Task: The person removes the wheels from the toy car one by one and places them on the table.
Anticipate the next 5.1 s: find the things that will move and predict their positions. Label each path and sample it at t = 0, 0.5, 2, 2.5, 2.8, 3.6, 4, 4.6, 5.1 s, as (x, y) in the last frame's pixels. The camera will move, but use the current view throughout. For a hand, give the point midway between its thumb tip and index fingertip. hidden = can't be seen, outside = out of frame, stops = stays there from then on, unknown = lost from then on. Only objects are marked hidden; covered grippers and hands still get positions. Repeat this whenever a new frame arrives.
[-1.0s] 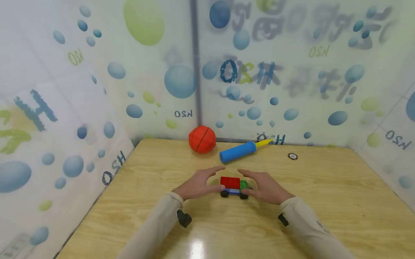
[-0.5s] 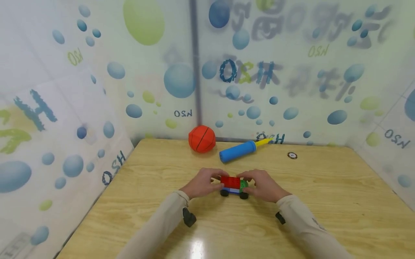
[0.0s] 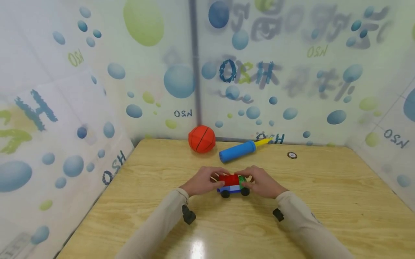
toy block car with red and green top and blue base: (233, 184) (230, 184) (224, 180) (221, 181) (224, 180) (218, 172) (215, 173) stops
black toy wheel: (245, 191) (243, 188) (236, 172) (233, 175) (235, 173) (242, 166) (248, 174) (251, 166) (251, 166)
black toy wheel: (225, 194) (223, 194) (225, 190) (222, 192) (224, 191) (217, 181) (214, 183) stops
left hand: (224, 179) (231, 179) (229, 173) (227, 176) (230, 175) (222, 167) (219, 167) (217, 168) (216, 166)
right hand: (234, 179) (230, 175) (230, 172) (227, 176) (231, 176) (236, 167) (244, 174) (247, 167) (246, 164)

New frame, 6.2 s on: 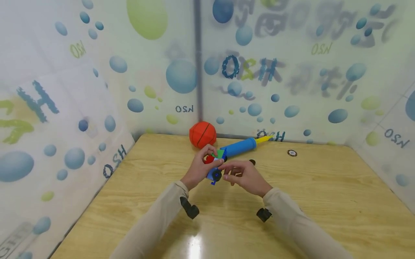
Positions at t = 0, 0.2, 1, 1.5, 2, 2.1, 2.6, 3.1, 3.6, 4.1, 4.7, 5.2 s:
black toy wheel: (217, 175) (217, 176) (218, 178) (221, 178) (233, 168) (238, 167) (255, 165) (262, 166) stops
black toy wheel: (225, 158) (225, 159) hidden hidden (216, 157) (216, 158) (217, 159) (216, 160) (217, 161) (216, 159) (219, 157) hidden
left hand: (217, 157) (216, 157) (215, 160) (216, 160) (208, 157) (208, 158) (208, 160) (208, 161) (209, 163) (208, 160) (206, 157) (208, 149)
right hand: (217, 174) (213, 175) (210, 180) (212, 180) (226, 170) (230, 169) (250, 167) (256, 167) (256, 165) (255, 163) (235, 163) (225, 161)

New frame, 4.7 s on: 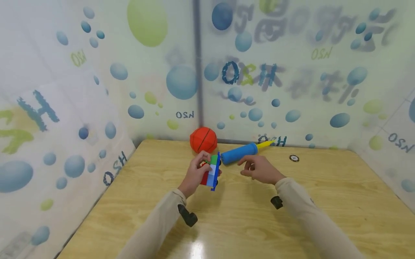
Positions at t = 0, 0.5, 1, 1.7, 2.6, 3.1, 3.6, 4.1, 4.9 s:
toy block car with red and green top and blue base: (211, 171) (214, 165) (216, 164) (220, 163) (224, 166) (224, 172) (225, 180) stops
black toy wheel: (217, 183) hidden hidden hidden (230, 177) (232, 178) (237, 182) (233, 179) (236, 179)
black toy wheel: (220, 163) hidden hidden hidden hidden (211, 179) (215, 190) (215, 191) (218, 192)
left hand: (207, 163) (209, 155) (210, 154) (218, 151) (216, 157) (223, 167) (228, 179) (227, 173) (231, 175)
right hand: (236, 169) (226, 167) (221, 166) (218, 170) (222, 163) (228, 163) (227, 168) (233, 169) (228, 177)

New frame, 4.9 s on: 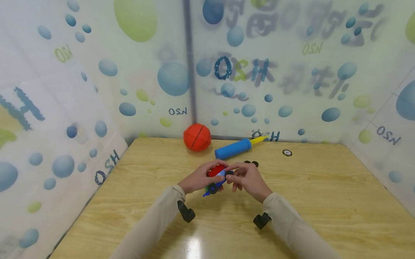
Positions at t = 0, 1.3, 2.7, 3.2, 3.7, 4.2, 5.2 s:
toy block car with red and green top and blue base: (216, 178) (211, 176) (215, 174) (213, 167) (214, 165) (215, 166) (211, 168)
black toy wheel: (229, 175) (264, 168) (263, 165) stops
black toy wheel: (212, 189) (208, 186) (212, 184) (214, 176) (216, 176) (218, 175) (232, 177)
left hand: (224, 172) (216, 169) (219, 167) (216, 158) stops
right hand: (222, 174) (258, 169) (259, 165) (234, 170) (214, 176) (210, 178) (223, 180)

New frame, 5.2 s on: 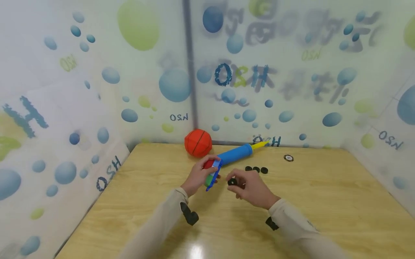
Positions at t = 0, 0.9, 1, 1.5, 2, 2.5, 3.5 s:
toy block car with red and green top and blue base: (212, 173) (210, 177) (211, 179) (220, 185) (221, 186) (222, 185) (229, 180)
black toy wheel: (232, 182) (271, 173) stops
left hand: (215, 162) (213, 169) (216, 173) (225, 180) (226, 181) (226, 179) (220, 176)
right hand: (223, 185) (265, 175) (268, 174) (269, 172) (267, 172) (258, 170) (233, 176)

